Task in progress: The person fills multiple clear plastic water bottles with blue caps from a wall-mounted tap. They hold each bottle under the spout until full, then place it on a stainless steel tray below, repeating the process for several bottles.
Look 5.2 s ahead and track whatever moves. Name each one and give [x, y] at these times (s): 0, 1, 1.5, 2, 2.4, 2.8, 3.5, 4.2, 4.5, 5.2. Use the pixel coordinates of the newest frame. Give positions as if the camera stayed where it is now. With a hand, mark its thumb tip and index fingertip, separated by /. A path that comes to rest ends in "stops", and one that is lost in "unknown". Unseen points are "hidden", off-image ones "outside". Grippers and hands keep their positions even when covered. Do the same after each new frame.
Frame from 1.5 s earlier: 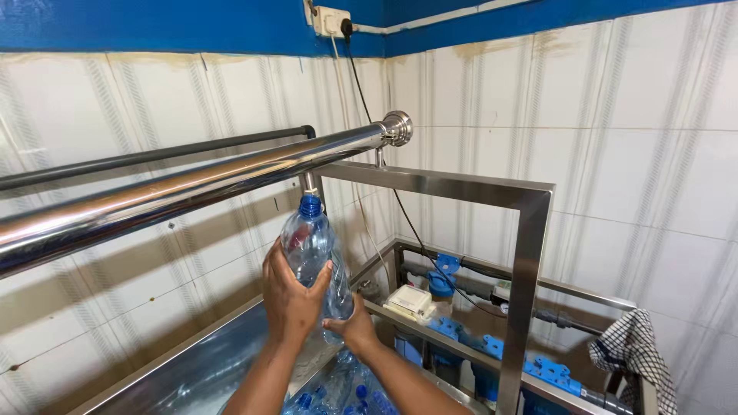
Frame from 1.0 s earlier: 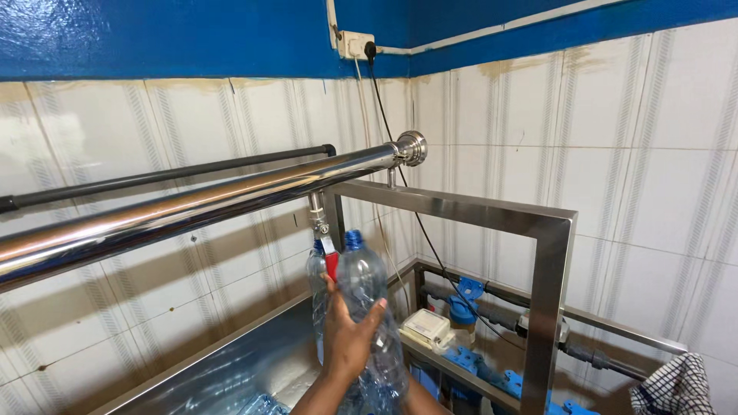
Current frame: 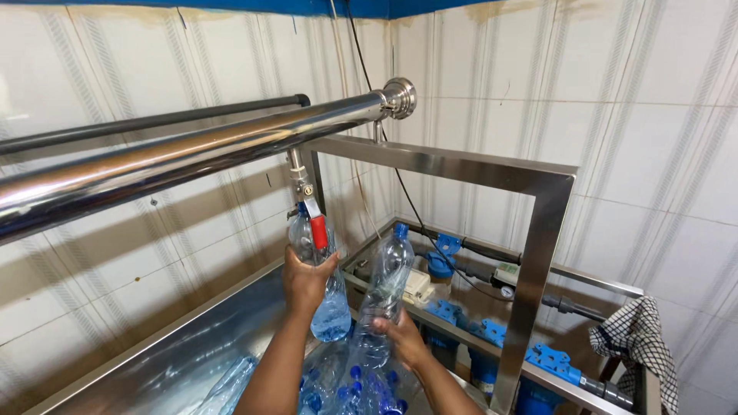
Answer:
clear plastic bottle with blue neck: [319, 274] [309, 275] [320, 272] [322, 272] [324, 271] [324, 270] [335, 292] [323, 275] stops
clear plastic bottle with blue neck: [384, 290] [412, 334] [422, 346] [417, 341] [396, 292] [373, 269] [320, 216] [355, 202] [381, 216] [365, 243]
left hand: [336, 254]/[303, 247] [329, 257]/[294, 243] [335, 251]/[305, 236] [337, 252]/[306, 234] [341, 251]/[308, 236] [341, 247]/[307, 237] [294, 230]/[310, 243] [331, 258]/[306, 241] [344, 251]/[307, 240] [341, 253]/[308, 241]
right hand: [373, 319]/[386, 297] [400, 375]/[428, 341] [407, 377]/[436, 349] [405, 378]/[433, 348] [377, 327]/[406, 299] [358, 294]/[372, 271] [318, 284]/[330, 217] [342, 260]/[349, 217] [364, 252]/[378, 222] [352, 286]/[366, 259]

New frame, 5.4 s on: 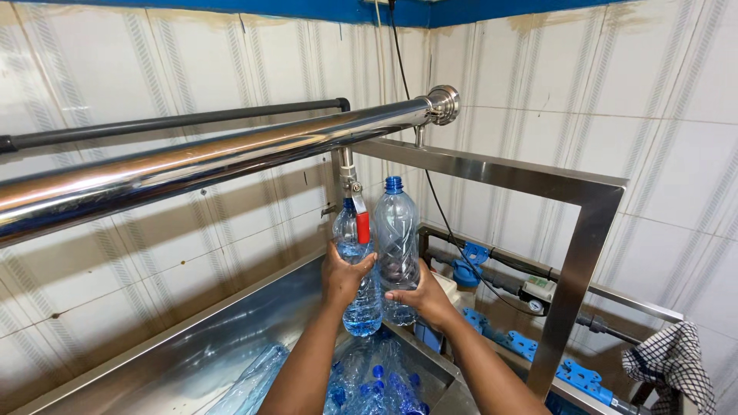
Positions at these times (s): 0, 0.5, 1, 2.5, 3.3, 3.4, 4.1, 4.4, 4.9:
clear plastic bottle with blue neck: [357, 270] [356, 270] [358, 271] [354, 275] [93, 408] outside stops
clear plastic bottle with blue neck: [397, 250] [403, 247] [397, 253] [400, 254] [362, 264] [366, 262] [367, 264] [367, 266] [358, 263]
clear plastic bottle with blue neck: hidden hidden hidden hidden [242, 392] [242, 392] [254, 380] [248, 359] [321, 302]
left hand: [372, 252]/[343, 239] [376, 252]/[346, 245] [374, 253]/[345, 246] [374, 258]/[344, 250] [111, 414]/outside outside outside/[233, 392] [233, 373]/[234, 365] [334, 310]/[356, 300]
right hand: [382, 295]/[399, 266] [383, 290]/[405, 263] [383, 297]/[403, 266] [402, 298]/[422, 263] [338, 305]/[378, 271] [343, 304]/[378, 271] [346, 308]/[372, 276] [347, 320]/[376, 282] [363, 346]/[373, 291]

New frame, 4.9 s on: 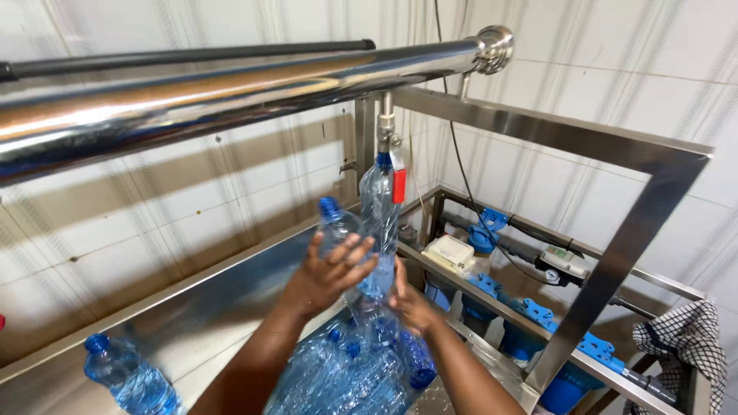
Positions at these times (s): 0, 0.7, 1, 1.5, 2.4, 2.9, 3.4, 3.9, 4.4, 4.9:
clear plastic bottle with blue neck: [379, 219] [378, 206] [378, 210] [374, 204] [373, 226] stops
clear plastic bottle with blue neck: [352, 256] [379, 266] [372, 272] [377, 271] [423, 264] [428, 217] [422, 225] stops
clear plastic bottle with blue neck: hidden [280, 363] [281, 337] [377, 348] hidden hidden hidden hidden hidden hidden
left hand: [355, 265]/[378, 256] [262, 409]/[254, 357] [299, 335]/[283, 298] [385, 361]/[364, 306] [396, 219]/[357, 200] [396, 218]/[364, 200] stops
right hand: [383, 301]/[391, 248] [406, 310]/[392, 256] [406, 313]/[391, 259] [408, 309]/[389, 259] [440, 281]/[399, 268] [397, 264]/[443, 227] [388, 268]/[425, 231] [389, 268]/[430, 231] [393, 271]/[449, 217] [393, 269]/[434, 223]

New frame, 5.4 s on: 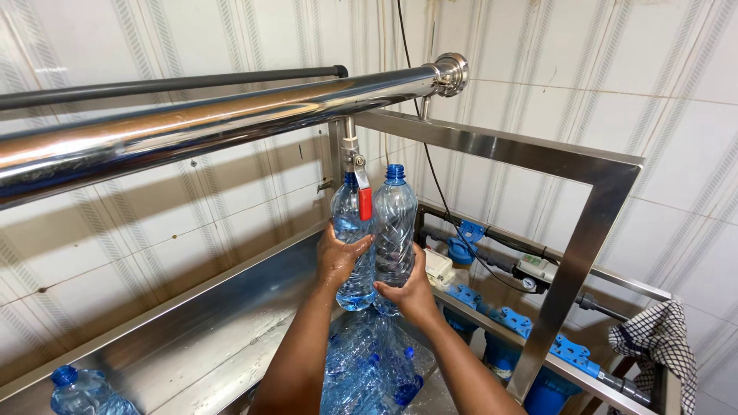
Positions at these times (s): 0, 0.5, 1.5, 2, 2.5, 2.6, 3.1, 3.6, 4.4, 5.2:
clear plastic bottle with blue neck: [353, 243] [350, 245] [351, 244] [350, 245] [320, 265] [297, 276] [188, 352] [145, 387] [151, 369] [151, 369]
clear plastic bottle with blue neck: [393, 237] [395, 239] [393, 236] [396, 236] [389, 235] [380, 231] [362, 240] [365, 238] [357, 239] [353, 246]
left hand: [368, 238]/[340, 222] [368, 240]/[339, 223] [367, 239]/[340, 224] [368, 238]/[338, 224] [348, 267]/[318, 250] [329, 278]/[294, 263] [219, 342]/[173, 347] [164, 380]/[129, 390] [373, 256]/[332, 219] [372, 245]/[336, 229]
right hand: [369, 283]/[407, 241] [371, 276]/[406, 242] [369, 280]/[400, 246] [378, 278]/[409, 241] [381, 275]/[404, 238] [372, 274]/[398, 240] [344, 276]/[378, 249] [344, 277]/[369, 255] [348, 285]/[369, 256] [389, 351]/[407, 345]

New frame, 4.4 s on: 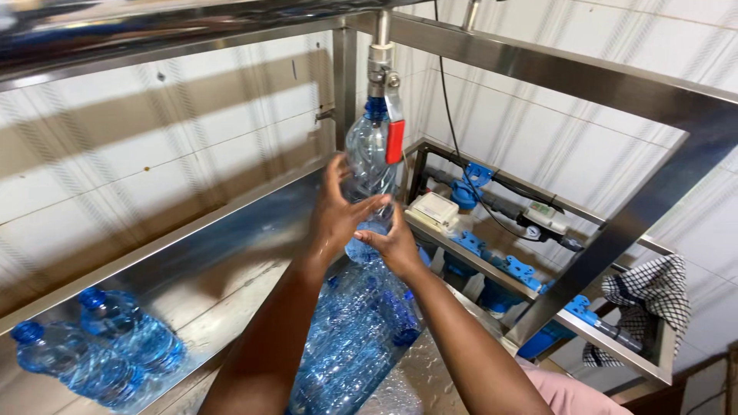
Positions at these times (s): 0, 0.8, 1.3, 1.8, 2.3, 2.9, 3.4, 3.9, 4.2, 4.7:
clear plastic bottle with blue neck: [369, 179] [363, 186] [367, 184] [362, 186] [365, 187] [364, 187] [364, 190] [360, 187] [358, 191] [356, 191]
clear plastic bottle with blue neck: hidden [392, 292] [417, 195] [413, 182] [420, 178] [417, 184] [413, 213] [408, 238] stops
left hand: [389, 200]/[340, 153] [387, 187]/[342, 164] [397, 181]/[359, 161] [396, 175]/[338, 127] [401, 170]/[368, 143] [352, 151]/[353, 149] [348, 120]/[384, 131] [346, 122]/[369, 134] [349, 136]/[369, 146] [353, 149]/[367, 152]
right hand: [357, 231]/[380, 198] [389, 292]/[406, 285] [426, 232]/[409, 204] [427, 203]/[398, 194] [407, 216]/[414, 186] [416, 208]/[432, 180] [422, 227]/[420, 202] [434, 235]/[394, 225] [436, 238]/[391, 231] [430, 236]/[388, 232]

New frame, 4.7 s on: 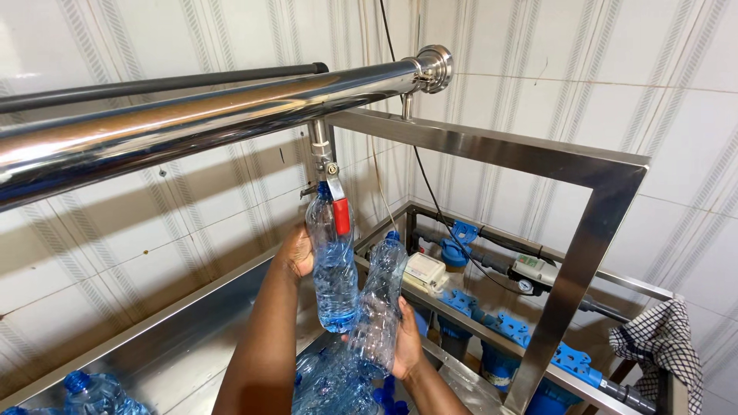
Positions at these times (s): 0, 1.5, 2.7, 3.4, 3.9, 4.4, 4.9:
clear plastic bottle with blue neck: [332, 258] [333, 258] [335, 257] [334, 257] [318, 275] [184, 365] [164, 375]
clear plastic bottle with blue neck: [379, 300] [404, 309] [384, 290] [389, 271] [379, 238] [337, 248] [344, 250]
left hand: [327, 220]/[341, 222] [347, 241]/[346, 227] [351, 244]/[347, 228] [351, 243]/[345, 231] [346, 268]/[321, 257] [210, 350]/[169, 358] [162, 365]/[138, 372]
right hand: [402, 297]/[364, 295] [430, 339]/[374, 297] [368, 299]/[393, 267] [375, 287]/[397, 255] [376, 274]/[401, 237] [315, 260]/[339, 240] [321, 268]/[345, 244]

